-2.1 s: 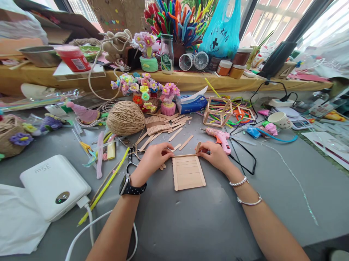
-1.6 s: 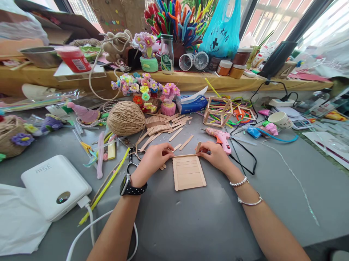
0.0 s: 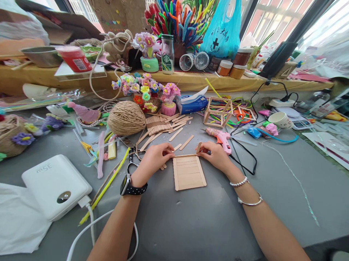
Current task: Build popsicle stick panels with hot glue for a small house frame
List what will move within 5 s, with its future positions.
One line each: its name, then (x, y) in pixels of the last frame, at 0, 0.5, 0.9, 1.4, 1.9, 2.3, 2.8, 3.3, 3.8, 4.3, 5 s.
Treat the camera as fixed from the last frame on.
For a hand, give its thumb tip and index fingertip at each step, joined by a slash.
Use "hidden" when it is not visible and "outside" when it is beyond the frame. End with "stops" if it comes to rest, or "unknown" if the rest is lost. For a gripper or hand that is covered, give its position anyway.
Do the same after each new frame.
pink hot glue gun: (220, 136) (220, 136) (220, 136) (220, 136) (220, 136) (220, 136) (220, 136) (220, 136) (228, 129) (230, 127) (226, 128)
wooden popsicle stick: (185, 155) (186, 155) (186, 155) (186, 155) (187, 152) (183, 142) (181, 139) (182, 139) (183, 145) (181, 136) (175, 141)
wooden popsicle stick: (199, 147) (199, 147) (199, 147) (199, 146) (200, 143) (198, 137) (196, 147) stops
left hand: (175, 154)/(175, 153) (175, 154)/(175, 153) (175, 154)/(176, 152) (175, 154)/(177, 153) (174, 153)/(178, 152) (175, 146)/(175, 144) (174, 145)/(171, 142) (175, 145)/(172, 142) (177, 147)/(173, 143) (175, 144)/(169, 142) (174, 147)/(172, 142)
right hand: (198, 153)/(196, 153) (198, 153)/(196, 153) (198, 154)/(197, 153) (198, 153)/(197, 153) (199, 151)/(197, 150) (204, 145)/(201, 143) (218, 136)/(220, 139) (217, 140)/(224, 139) (225, 135)/(231, 133) (222, 134)/(231, 132) (220, 135)/(228, 133)

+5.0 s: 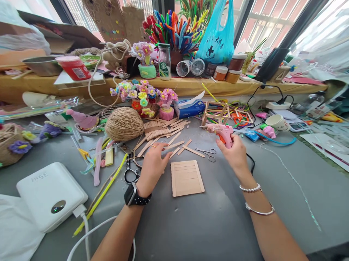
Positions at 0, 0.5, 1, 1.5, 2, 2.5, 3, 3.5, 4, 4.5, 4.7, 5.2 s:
square popsicle stick panel: (187, 178) (189, 178) (192, 174) (190, 175) (189, 166) (194, 149) (185, 148) stops
pink hot glue gun: (222, 132) (222, 132) (223, 131) (220, 132) (221, 131) (234, 131) (227, 135) (224, 136) (225, 136) (227, 136) stops
left hand: (172, 152)/(170, 147) (188, 180)/(173, 175) (187, 169)/(177, 162) (177, 164)/(178, 164) (179, 155)/(178, 148) (182, 158)/(185, 153) (179, 157)/(182, 152) stops
right hand: (217, 140)/(225, 137) (217, 140)/(225, 136) (218, 139)/(227, 135) (215, 140)/(224, 136) (216, 140)/(225, 135) (227, 141)/(235, 142) (223, 144)/(230, 149) (223, 146)/(231, 152) (223, 145)/(232, 151) (225, 145)/(233, 150) stops

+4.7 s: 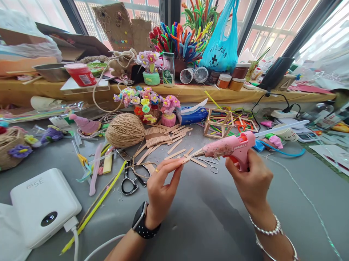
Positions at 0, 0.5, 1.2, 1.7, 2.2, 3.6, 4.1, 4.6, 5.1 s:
pink hot glue gun: (232, 147) (234, 146) (234, 145) (235, 145) (235, 145) (237, 144) stops
right hand: (230, 155)/(238, 163) (232, 156)/(240, 163) (232, 155)/(241, 163) (234, 155)/(243, 164) (234, 155)/(242, 163) (234, 153)/(243, 162) stops

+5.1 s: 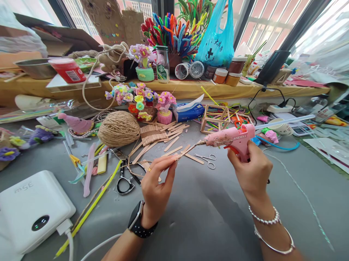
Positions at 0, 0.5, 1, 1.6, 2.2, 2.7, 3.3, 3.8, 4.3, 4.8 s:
right hand: (232, 149)/(240, 156) (233, 148)/(241, 157) (233, 149)/(240, 154) (233, 148)/(241, 154) (234, 148)/(241, 153) (235, 148)/(241, 153) (236, 148)/(242, 153) (237, 148)/(241, 151) stops

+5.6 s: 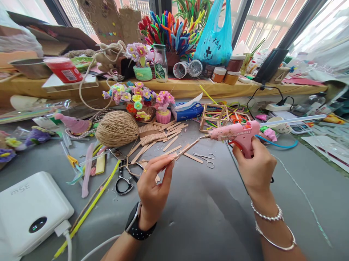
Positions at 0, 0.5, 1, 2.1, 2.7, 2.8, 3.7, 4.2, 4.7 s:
square popsicle stick panel: (183, 152) (183, 152) (179, 153) (151, 144) (169, 151) (176, 154) (184, 177) (182, 170) (183, 173)
pink hot glue gun: (238, 134) (238, 134) (240, 132) (228, 144) (228, 146) (228, 146) hidden hidden hidden
wooden popsicle stick: (192, 157) (192, 157) (192, 157) (192, 157) (192, 159) (192, 159) (202, 140) (186, 140) (194, 145)
left hand: (170, 166)/(172, 161) (170, 167)/(172, 161) (164, 157)/(160, 151) (135, 146)/(131, 143) (154, 151)/(151, 146) (158, 154)/(156, 149) (173, 160)/(174, 162) (164, 159)/(165, 160) (168, 159)/(166, 156)
right hand: (238, 146)/(242, 150) (237, 145)/(241, 148) (231, 140)/(242, 139) (223, 145)/(235, 144) (197, 158)/(195, 161) (200, 157)/(197, 159) (225, 153)/(222, 148) (224, 165)/(215, 155) (230, 168)/(228, 160)

